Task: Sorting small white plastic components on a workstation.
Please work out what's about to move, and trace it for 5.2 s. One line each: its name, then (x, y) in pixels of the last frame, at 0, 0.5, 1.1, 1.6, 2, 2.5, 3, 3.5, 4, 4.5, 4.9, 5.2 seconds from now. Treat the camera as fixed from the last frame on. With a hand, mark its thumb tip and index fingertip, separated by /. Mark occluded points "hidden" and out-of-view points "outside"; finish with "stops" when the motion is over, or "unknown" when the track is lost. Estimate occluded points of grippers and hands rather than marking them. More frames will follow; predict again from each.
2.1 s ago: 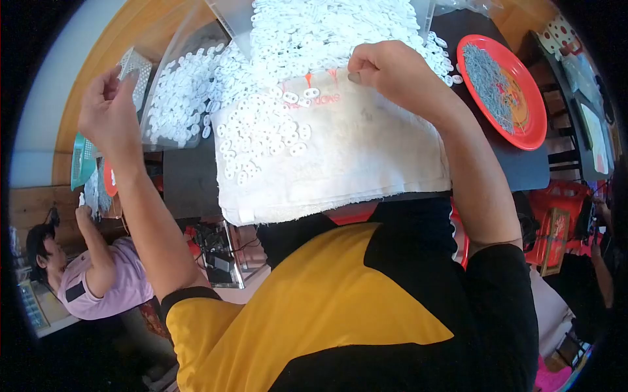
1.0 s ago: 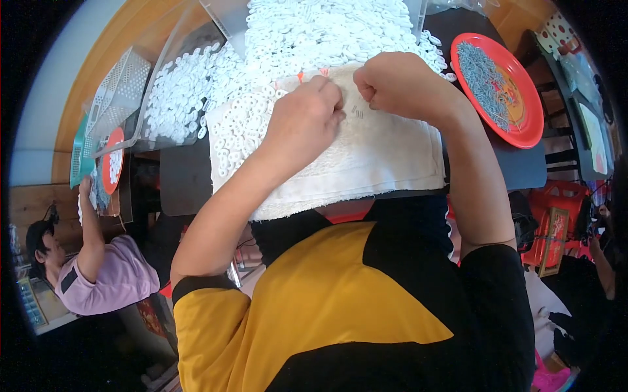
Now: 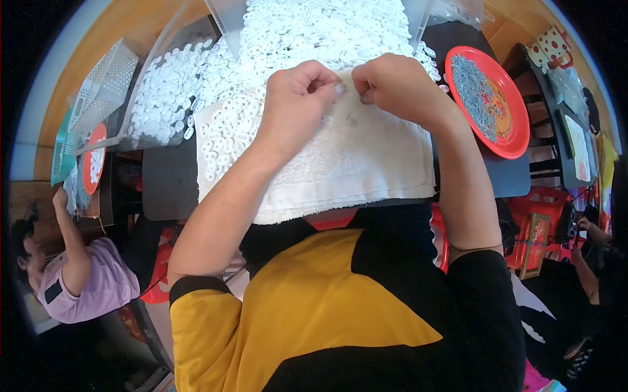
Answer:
left hand: (337, 87)/(336, 91) (331, 79)/(335, 91) (321, 69)/(326, 80) (328, 117)/(323, 113) (326, 103)/(324, 104) (318, 69)/(319, 71) (318, 68)/(319, 70) (321, 72)/(318, 72) (316, 69)/(318, 70) (317, 71)/(318, 76) stops
right hand: (373, 89)/(368, 89) (348, 78)/(347, 75) (341, 69)/(338, 68) (352, 58)/(354, 57) (353, 60)/(356, 64) (339, 66)/(340, 72) (340, 65)/(345, 72) (333, 70)/(336, 74) (336, 65)/(338, 69) (337, 63)/(339, 69) (334, 67)/(338, 73) (328, 67)/(330, 73)

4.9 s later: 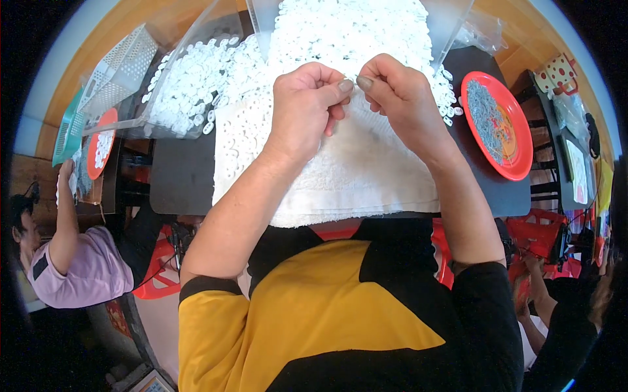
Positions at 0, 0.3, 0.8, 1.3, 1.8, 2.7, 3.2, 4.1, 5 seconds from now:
white oval two-hole plastic piece: hidden hidden hidden hidden (337, 104) (337, 104) (344, 105) (353, 71) (358, 70)
left hand: (348, 84)/(348, 90) (346, 80)/(347, 87) (340, 73)/(343, 82) (343, 78)/(343, 84) (296, 50)/(299, 53) (320, 60)/(320, 65) (329, 66)/(328, 70) (340, 71)/(343, 75) (338, 74)/(341, 83)
right hand: (364, 80)/(367, 87) (358, 80)/(359, 86) (365, 67)/(358, 73) (359, 74)/(358, 80) (364, 76)/(362, 79) (369, 101)/(367, 95) (351, 111)/(356, 105) (364, 70)/(358, 72) (366, 71)/(359, 64)

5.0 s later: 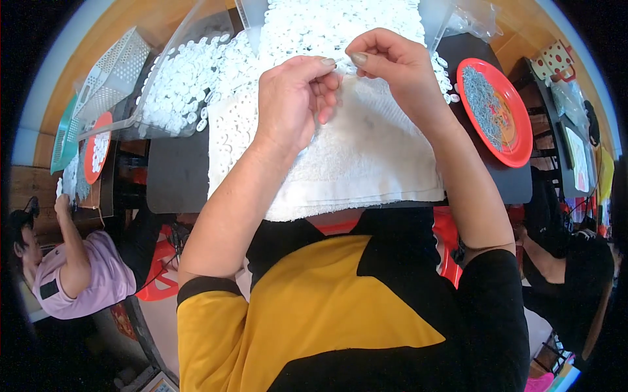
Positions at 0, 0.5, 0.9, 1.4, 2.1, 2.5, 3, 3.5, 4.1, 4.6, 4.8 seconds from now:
white oval two-hole plastic piece: (347, 59) (346, 57) (340, 59) (345, 54) (358, 73) (357, 80) (353, 77) (346, 80) (354, 80) (362, 80) (364, 78)
left hand: (328, 64)/(332, 73) (327, 60)/(331, 66) (332, 59)/(336, 66) (335, 61)/(339, 63) (365, 88)/(357, 59) (365, 97)/(358, 74) (364, 91)/(354, 74) (318, 53)/(312, 41) (324, 51)/(324, 49) (339, 80)/(346, 68) (361, 93)/(360, 73)
right hand: (357, 60)/(350, 53) (360, 55)/(347, 41) (354, 60)/(340, 46) (356, 53)/(345, 53) (368, 66)/(362, 82) (363, 74)/(366, 94) (362, 74)/(362, 93) (352, 82)/(360, 82) (356, 98)/(349, 89) (369, 76)/(371, 88) (375, 75)/(377, 87)

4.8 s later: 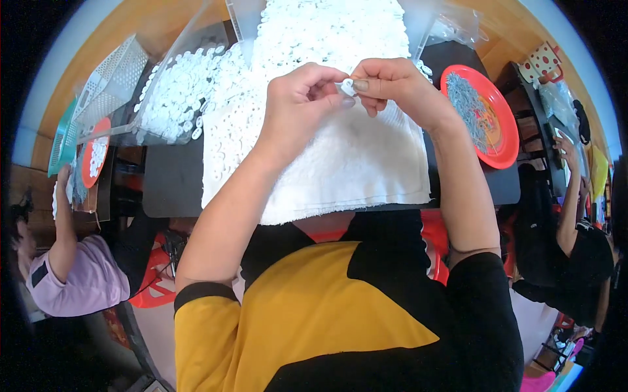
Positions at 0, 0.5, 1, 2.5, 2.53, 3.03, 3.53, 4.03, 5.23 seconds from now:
white oval two-hole plastic piece: hidden hidden hidden (279, 105) (279, 105) (305, 111) (329, 121) (329, 121) hidden
left hand: (345, 102)/(344, 82) (344, 103)/(340, 85) (349, 101)/(341, 84) (271, 130)/(276, 120) (273, 129)/(277, 120) (294, 113)/(294, 110) (341, 96)/(338, 106) (331, 86)/(331, 96) (326, 90)/(324, 94)
right hand: (358, 84)/(360, 95) (350, 85)/(354, 101) (353, 80)/(355, 95) (358, 99)/(359, 102) (362, 101)/(364, 104) (356, 112)/(355, 116) (351, 94)/(355, 97) (349, 83)/(351, 86) (351, 78)/(353, 82)

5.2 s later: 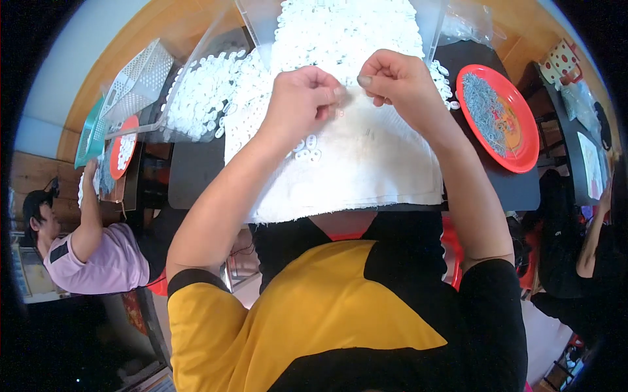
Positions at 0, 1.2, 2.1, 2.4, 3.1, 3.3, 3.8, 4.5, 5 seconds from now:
left hand: (340, 92)/(339, 96) (340, 78)/(340, 75) (340, 81)/(340, 84) (338, 83)/(339, 85) (334, 74)/(334, 76) (333, 77)/(333, 82) (339, 82)/(339, 87) (292, 55)/(296, 58) (308, 60)/(311, 59)
right hand: (363, 80)/(365, 84) (356, 78)/(356, 84) (356, 76)/(358, 83) (357, 78)/(359, 85) (347, 83)/(345, 79) (349, 76)/(347, 80) (349, 80)/(348, 84) (330, 129)/(315, 128) (347, 78)/(344, 79)

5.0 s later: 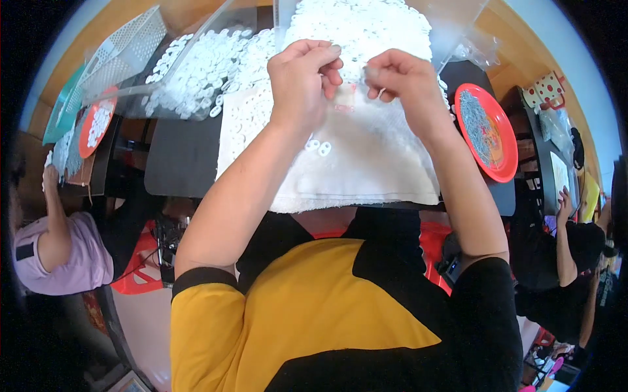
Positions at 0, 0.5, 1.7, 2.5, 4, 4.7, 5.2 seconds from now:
white oval two-hole plastic piece: (364, 73) (371, 64) (370, 63) (369, 68) (375, 79) (377, 82) (375, 86)
left hand: (335, 50)/(336, 51) (356, 62)/(354, 66) (353, 62)/(353, 68) (352, 68)/(352, 71) (382, 89)/(377, 70) (381, 92)/(378, 70) (384, 98)/(373, 77)
right hand: (366, 76)/(362, 77) (380, 59)/(372, 63) (382, 60)/(372, 64) (380, 65)/(371, 69) (389, 71)/(381, 89) (391, 74)/(383, 89) (388, 79)/(382, 93)

